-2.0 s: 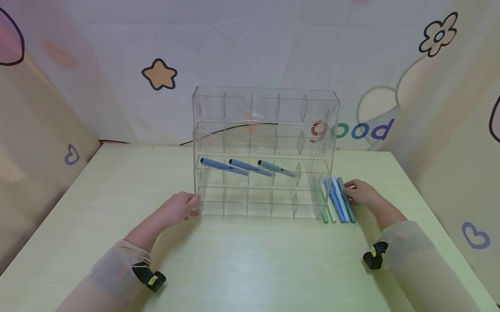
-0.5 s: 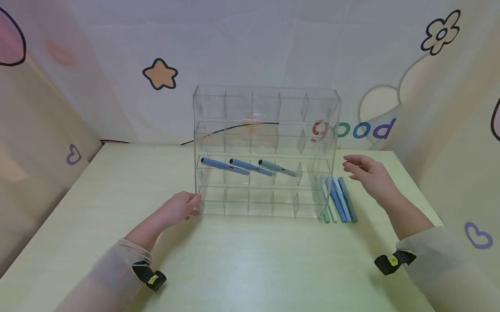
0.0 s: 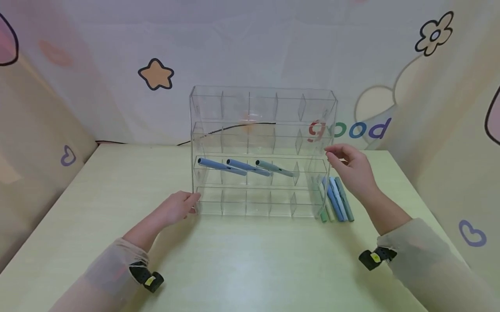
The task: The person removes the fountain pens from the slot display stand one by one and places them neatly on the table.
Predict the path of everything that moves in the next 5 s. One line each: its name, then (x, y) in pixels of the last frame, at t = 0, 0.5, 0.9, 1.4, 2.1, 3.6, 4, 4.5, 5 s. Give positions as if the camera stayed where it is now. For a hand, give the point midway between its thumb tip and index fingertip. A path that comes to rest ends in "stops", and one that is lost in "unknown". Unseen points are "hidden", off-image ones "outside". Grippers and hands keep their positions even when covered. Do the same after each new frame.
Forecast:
gray-green fountain pen: (274, 168) (274, 168) (273, 167) (273, 162) (293, 152) (337, 154) (348, 160) (356, 173) (357, 189)
right hand: (324, 152) (287, 161) (273, 167) (274, 164) (291, 152) (333, 154) (342, 158) (348, 165) (348, 179)

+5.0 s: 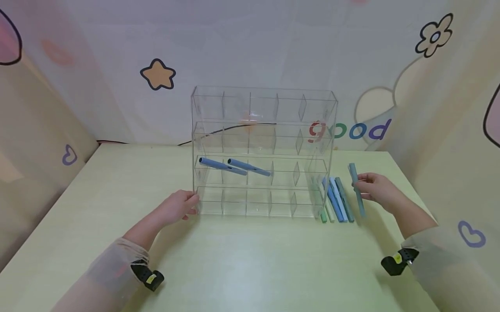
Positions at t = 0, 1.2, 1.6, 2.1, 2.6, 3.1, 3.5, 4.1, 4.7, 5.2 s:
gray-green fountain pen: (357, 190) (354, 199) (351, 198) stops
right hand: (349, 179) (348, 190) (347, 190) (346, 189) (346, 189) (345, 189) (345, 189) (347, 184) (338, 178) (336, 173)

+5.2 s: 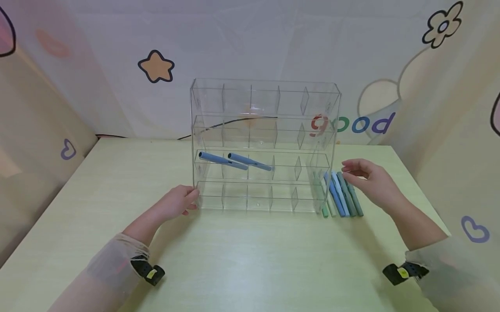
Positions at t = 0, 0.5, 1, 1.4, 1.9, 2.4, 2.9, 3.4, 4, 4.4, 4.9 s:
blue fountain pen: (250, 161) (250, 161) (250, 161) (250, 161) (250, 161) (250, 161) (250, 161) (248, 161) (255, 154) (259, 148) (280, 140)
right hand: (338, 168) (329, 163) (316, 162) (304, 160) (289, 157) (273, 158) (253, 161) (247, 163) (254, 153) (259, 147) (280, 138)

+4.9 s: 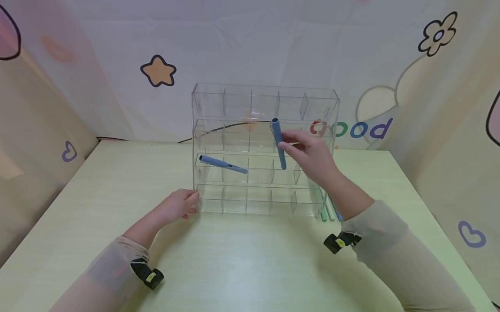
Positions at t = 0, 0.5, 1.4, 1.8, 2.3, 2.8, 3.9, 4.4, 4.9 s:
blue fountain pen: (280, 144) (306, 153) (355, 171) (364, 187) (365, 198) (362, 199) (358, 198) stops
right hand: (280, 142) (305, 146) (353, 163) (359, 176) (358, 187) (355, 188) (352, 185) (354, 179) (347, 173)

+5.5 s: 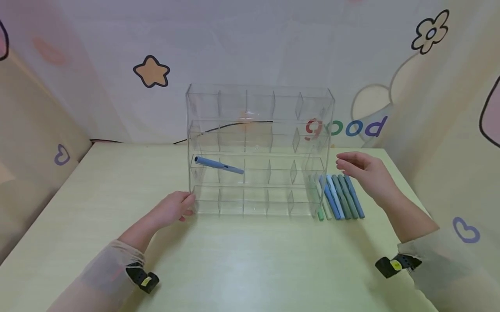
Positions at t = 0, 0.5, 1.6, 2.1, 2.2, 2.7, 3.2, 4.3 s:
blue fountain pen: (219, 166) (219, 166) (219, 166) (219, 166) (219, 166) (217, 165) (222, 157) (277, 153)
right hand: (334, 159) (310, 157) (252, 157) (237, 158) (236, 159) (221, 165) (227, 160) (277, 153)

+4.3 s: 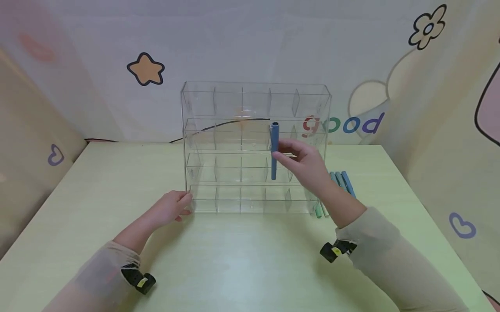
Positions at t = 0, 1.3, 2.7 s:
blue fountain pen: (274, 151) (344, 170) (365, 191)
right hand: (274, 151) (340, 163) (357, 182)

